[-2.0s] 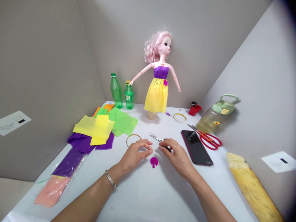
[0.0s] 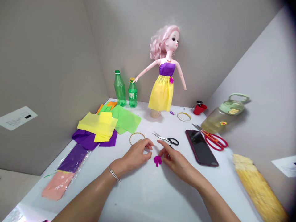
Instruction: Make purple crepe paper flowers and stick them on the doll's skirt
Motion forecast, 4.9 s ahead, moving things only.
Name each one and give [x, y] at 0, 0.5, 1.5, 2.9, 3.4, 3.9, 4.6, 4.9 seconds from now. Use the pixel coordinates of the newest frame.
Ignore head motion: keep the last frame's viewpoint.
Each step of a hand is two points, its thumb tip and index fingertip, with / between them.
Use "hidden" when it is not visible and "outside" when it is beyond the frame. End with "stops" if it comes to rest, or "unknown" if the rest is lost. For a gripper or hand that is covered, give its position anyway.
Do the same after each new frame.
purple crepe paper flower: [158, 160] [158, 160] [166, 147] [160, 148] [161, 151] [161, 153] stops
left hand: [150, 153]/[154, 147] [150, 150]/[154, 148] [158, 147]/[156, 147] [159, 150]/[158, 149] [161, 152]/[160, 151] stops
right hand: [165, 158]/[158, 141] [166, 163]/[153, 145] [168, 149]/[171, 132] [166, 158]/[165, 145] [170, 152]/[165, 155] [169, 152]/[165, 155] [167, 154]/[164, 155] [166, 153]/[163, 155]

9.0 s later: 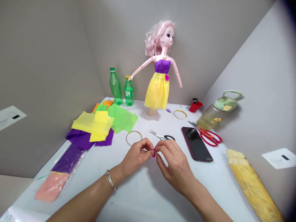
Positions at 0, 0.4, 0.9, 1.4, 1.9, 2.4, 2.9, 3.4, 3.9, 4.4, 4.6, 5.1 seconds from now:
thin roll of double-sided tape: [134, 138] [134, 138] [134, 138] [134, 138] [134, 138] [134, 138] [134, 138] [134, 138] [134, 138] [134, 138] [134, 139] [154, 142]
purple crepe paper flower: [154, 152] [155, 150] [156, 147] [157, 148] [157, 148] [156, 150] [155, 148] [156, 148] [148, 177] stops
left hand: [156, 152]/[153, 153] [156, 150]/[152, 151] [154, 148]/[152, 148] [156, 150]/[155, 148] [156, 149]/[154, 149] [157, 149]/[153, 150] [155, 149]/[152, 149] [152, 143]/[152, 149] [136, 139]/[136, 141] [122, 140]/[128, 138] [130, 147]/[133, 147] [148, 150]/[151, 153]
right hand: [159, 153]/[155, 154] [160, 152]/[156, 148] [158, 149]/[157, 142] [157, 149]/[157, 147] [157, 150]/[157, 147] [156, 151]/[155, 146] [155, 150]/[156, 144] [159, 147]/[158, 144] [152, 165]/[148, 161] [157, 149]/[161, 155] [156, 149]/[159, 154] [161, 141]/[157, 140]

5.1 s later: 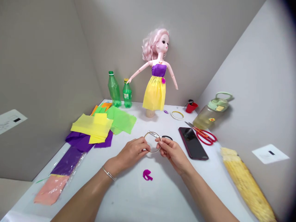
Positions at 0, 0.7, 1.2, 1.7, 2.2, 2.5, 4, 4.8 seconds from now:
small black-handled scissors: [161, 138] [161, 138] [161, 138] [161, 138] [161, 138] [161, 138] [154, 150] [153, 151]
thin roll of double-sided tape: [152, 142] [150, 142] [151, 143] [151, 143] [154, 143] [155, 144] [147, 129] [152, 134]
left hand: [147, 150]/[150, 153] [144, 137]/[142, 135] [144, 137]/[145, 141] [144, 140]/[142, 142] [146, 141]/[145, 144] [148, 144]/[146, 145] [137, 131]/[138, 133] [142, 135]/[141, 136]
right hand: [159, 141]/[155, 141] [159, 141]/[154, 141] [160, 141]/[156, 140] [160, 142]/[156, 140] [163, 140]/[158, 137] [164, 140]/[159, 136] [157, 149]/[146, 151] [155, 150]/[144, 148]

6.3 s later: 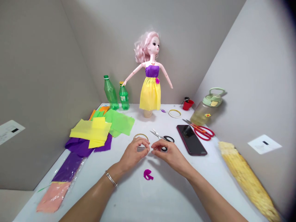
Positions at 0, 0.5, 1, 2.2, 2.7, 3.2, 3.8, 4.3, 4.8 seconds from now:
purple crepe paper flower: [148, 175] [148, 175] [148, 175] [147, 173] [148, 161] [150, 157] [148, 146] [149, 148] [149, 150]
left hand: [149, 149]/[149, 151] [148, 149]/[149, 151] [142, 163]/[144, 164] [135, 161]/[136, 163] [147, 155]/[147, 156] [153, 155]/[151, 155] [148, 144]/[146, 145] [150, 146]/[148, 147] [151, 147]/[148, 145]
right hand: [153, 151]/[152, 149] [154, 150]/[153, 152] [156, 146]/[156, 147] [155, 173]/[140, 151] [157, 159]/[145, 142] [159, 154]/[145, 141] [154, 147]/[151, 148] [154, 149]/[152, 152] [154, 150]/[151, 152]

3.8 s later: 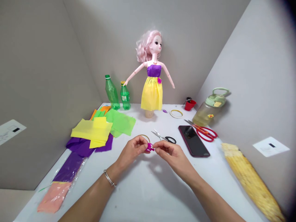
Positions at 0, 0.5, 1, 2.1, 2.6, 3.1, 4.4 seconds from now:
purple crepe paper flower: [150, 147] [150, 149] [150, 151] [149, 147] [150, 148] [149, 150] [142, 170]
left hand: [150, 145]/[147, 146] [151, 147]/[149, 148] [153, 148]/[149, 146] [148, 144]/[146, 141] [150, 146]/[149, 142] [150, 147]/[151, 148] [113, 148]/[104, 166]
right hand: [156, 149]/[152, 149] [156, 150]/[153, 153] [155, 151]/[153, 154] [159, 148]/[155, 146] [155, 150]/[155, 151] [155, 151]/[154, 154] [152, 150]/[157, 156]

